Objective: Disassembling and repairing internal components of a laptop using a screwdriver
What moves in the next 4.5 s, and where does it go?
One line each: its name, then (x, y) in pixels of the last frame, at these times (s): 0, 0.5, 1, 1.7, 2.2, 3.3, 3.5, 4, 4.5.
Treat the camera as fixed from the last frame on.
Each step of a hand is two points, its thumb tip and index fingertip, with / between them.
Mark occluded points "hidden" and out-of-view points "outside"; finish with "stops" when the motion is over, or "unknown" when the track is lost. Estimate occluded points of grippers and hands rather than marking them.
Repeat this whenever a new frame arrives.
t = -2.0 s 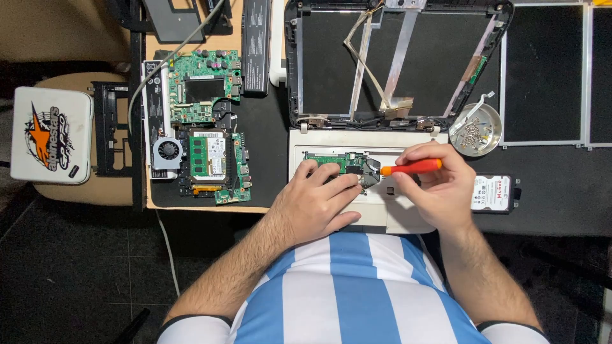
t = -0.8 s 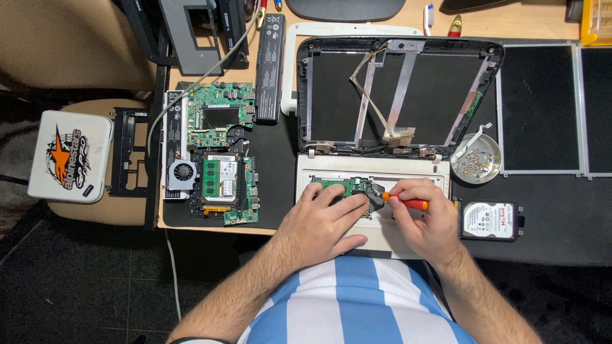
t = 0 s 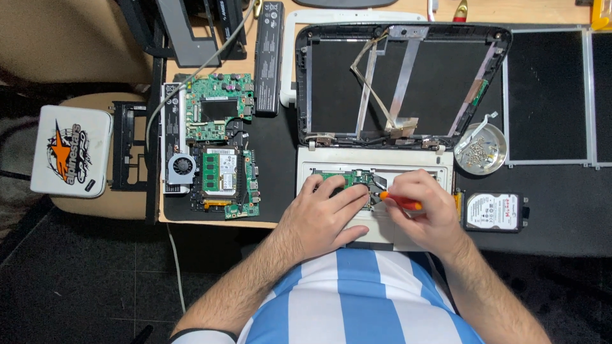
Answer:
orange-red screwdriver: (396, 200) (393, 194) (399, 194) (406, 183) (405, 185) (517, 171) (508, 160) (535, 142) (434, 174)
right hand: (387, 199)/(391, 188) (394, 198)/(395, 185) (393, 198)/(391, 184) (404, 179)/(410, 177) (400, 180)/(408, 178) (503, 165)/(503, 166) (495, 156)/(475, 153) (521, 132)/(511, 141) (423, 182)/(408, 180)

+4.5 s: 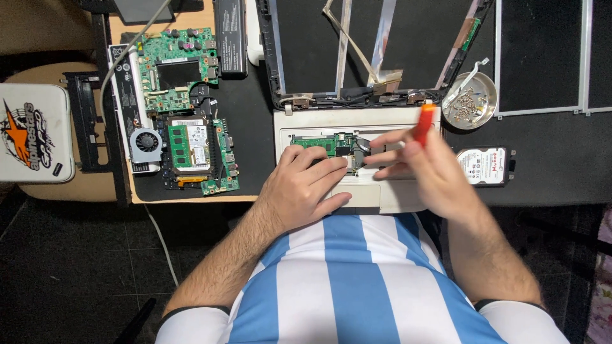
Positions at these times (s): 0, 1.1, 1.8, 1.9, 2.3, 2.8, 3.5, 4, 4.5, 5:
orange-red screwdriver: (421, 132) (382, 133) (555, 147) (545, 151) (504, 164) (493, 160) (484, 173) (385, 151) (435, 154) (467, 179)
small wireless card: (350, 163) (348, 164) (484, 156) (484, 165) (473, 162) (471, 157) stops
left hand: (352, 193)/(344, 171) (343, 187)/(339, 175) (342, 177)/(336, 163) (342, 176)/(337, 162) (343, 175)/(337, 162) (343, 175)/(337, 163) (312, 163)/(301, 140) (288, 159)/(279, 132) (279, 151)/(270, 109) (271, 137)/(261, 103)
right hand: (409, 141)/(393, 140) (358, 157)/(377, 147) (499, 155)/(534, 158) (496, 159)/(523, 163) (479, 169)/(483, 158) (472, 157)/(476, 151) (471, 174)/(470, 175) (364, 160)/(372, 144) (424, 143)/(442, 135) (467, 167)/(481, 170)

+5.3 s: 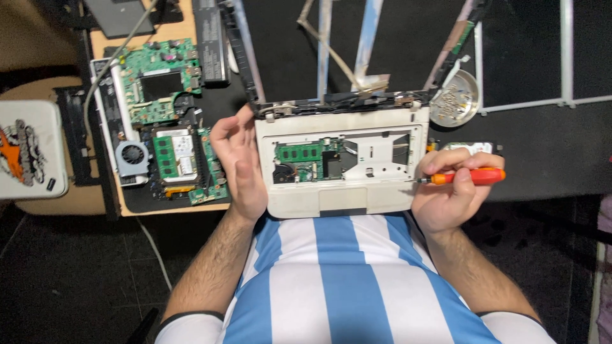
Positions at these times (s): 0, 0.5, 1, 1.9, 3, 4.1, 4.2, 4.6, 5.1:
orange-red screwdriver: (459, 178) (466, 180) (451, 183) (345, 156) (343, 150) (458, 171) (447, 172) (489, 161) (468, 129)
left hand: (244, 164)/(236, 123) (250, 168)/(235, 124) (261, 150)/(241, 116) (283, 147)/(252, 114) (291, 143)/(255, 108) (293, 166)/(256, 113) (294, 162)/(257, 108) (299, 147)/(260, 102) (294, 146)/(261, 107)
right hand: (463, 171)/(469, 167) (485, 170)/(470, 174) (458, 173)/(448, 177) (349, 151)/(343, 138) (346, 146)/(347, 135) (481, 166)/(463, 150) (458, 167)/(448, 155) (506, 162)/(478, 153) (445, 124)/(465, 134)

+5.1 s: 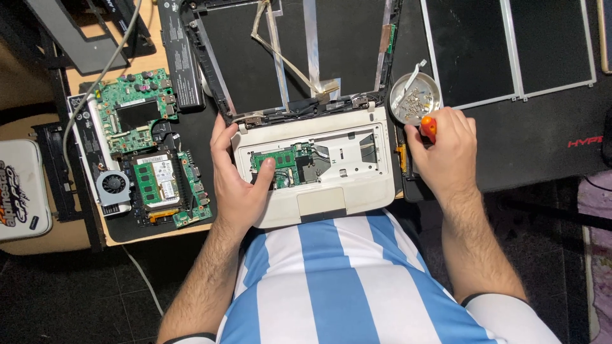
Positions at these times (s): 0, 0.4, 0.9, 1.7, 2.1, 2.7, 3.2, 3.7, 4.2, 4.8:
orange-red screwdriver: (430, 129) (448, 143) (444, 159) (426, 110) (416, 110) (423, 107) (421, 125) (408, 126) (426, 128) (372, 147)
hard drive in caddy: (409, 161) (433, 158) (442, 155) (494, 141) stops
right hand: (410, 127)/(428, 134) (415, 179)/(424, 129) (420, 168)/(433, 140) (405, 108)/(446, 85) (398, 105)/(434, 90) (406, 102)/(430, 94) (408, 120)/(414, 114) (405, 124)/(411, 125) (406, 122)/(422, 115) (353, 147)/(361, 143)

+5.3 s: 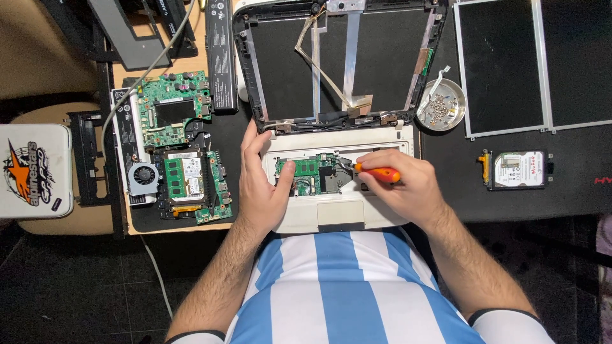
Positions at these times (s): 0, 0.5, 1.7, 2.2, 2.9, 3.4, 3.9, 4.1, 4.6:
orange-red screwdriver: (375, 172) (492, 128) (459, 155) (460, 164) (457, 174) (457, 178) (446, 176) (457, 174) (463, 173)
left hand: (290, 163)/(270, 134) (288, 162)/(271, 135) (291, 163)/(270, 134) (290, 162)/(269, 134) (300, 176)/(281, 148) stops
right hand: (361, 171)/(363, 166) (495, 116)/(496, 123) (440, 149)/(477, 137) (441, 156)/(466, 154) (437, 166)/(453, 165) (432, 171)/(453, 169) (423, 176)/(438, 171) (428, 174)/(443, 173) (441, 169)/(449, 167)

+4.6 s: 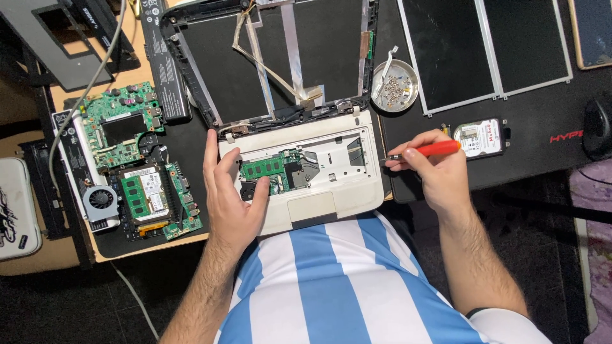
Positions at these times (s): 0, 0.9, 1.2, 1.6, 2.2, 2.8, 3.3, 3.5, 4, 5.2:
orange-red screwdriver: (425, 151) (422, 160) (412, 192) (406, 193) (394, 211) (402, 205) (299, 208) (297, 211) (294, 227) (301, 236)
white open laptop: (294, 124) (288, 103) (287, 103) (286, 104) (284, 101) (281, 103) (277, 106) stops
left hand: (264, 177)/(240, 151) (269, 170)/(245, 145) (304, 211)/(277, 169) (303, 206)/(278, 172) (306, 206)/(280, 170) (295, 212)/(270, 173) (271, 213)/(247, 185) (271, 213)/(247, 184) (268, 212)/(246, 184) (270, 215)/(254, 193)
right hand: (404, 150)/(411, 146) (400, 155)/(412, 152) (381, 192)/(394, 185) (378, 193)/(388, 187) (374, 201)/(379, 205) (373, 203)/(389, 203) (287, 213)/(295, 197) (287, 215)/(293, 200) (283, 225)/(284, 224) (285, 231)/(289, 236)

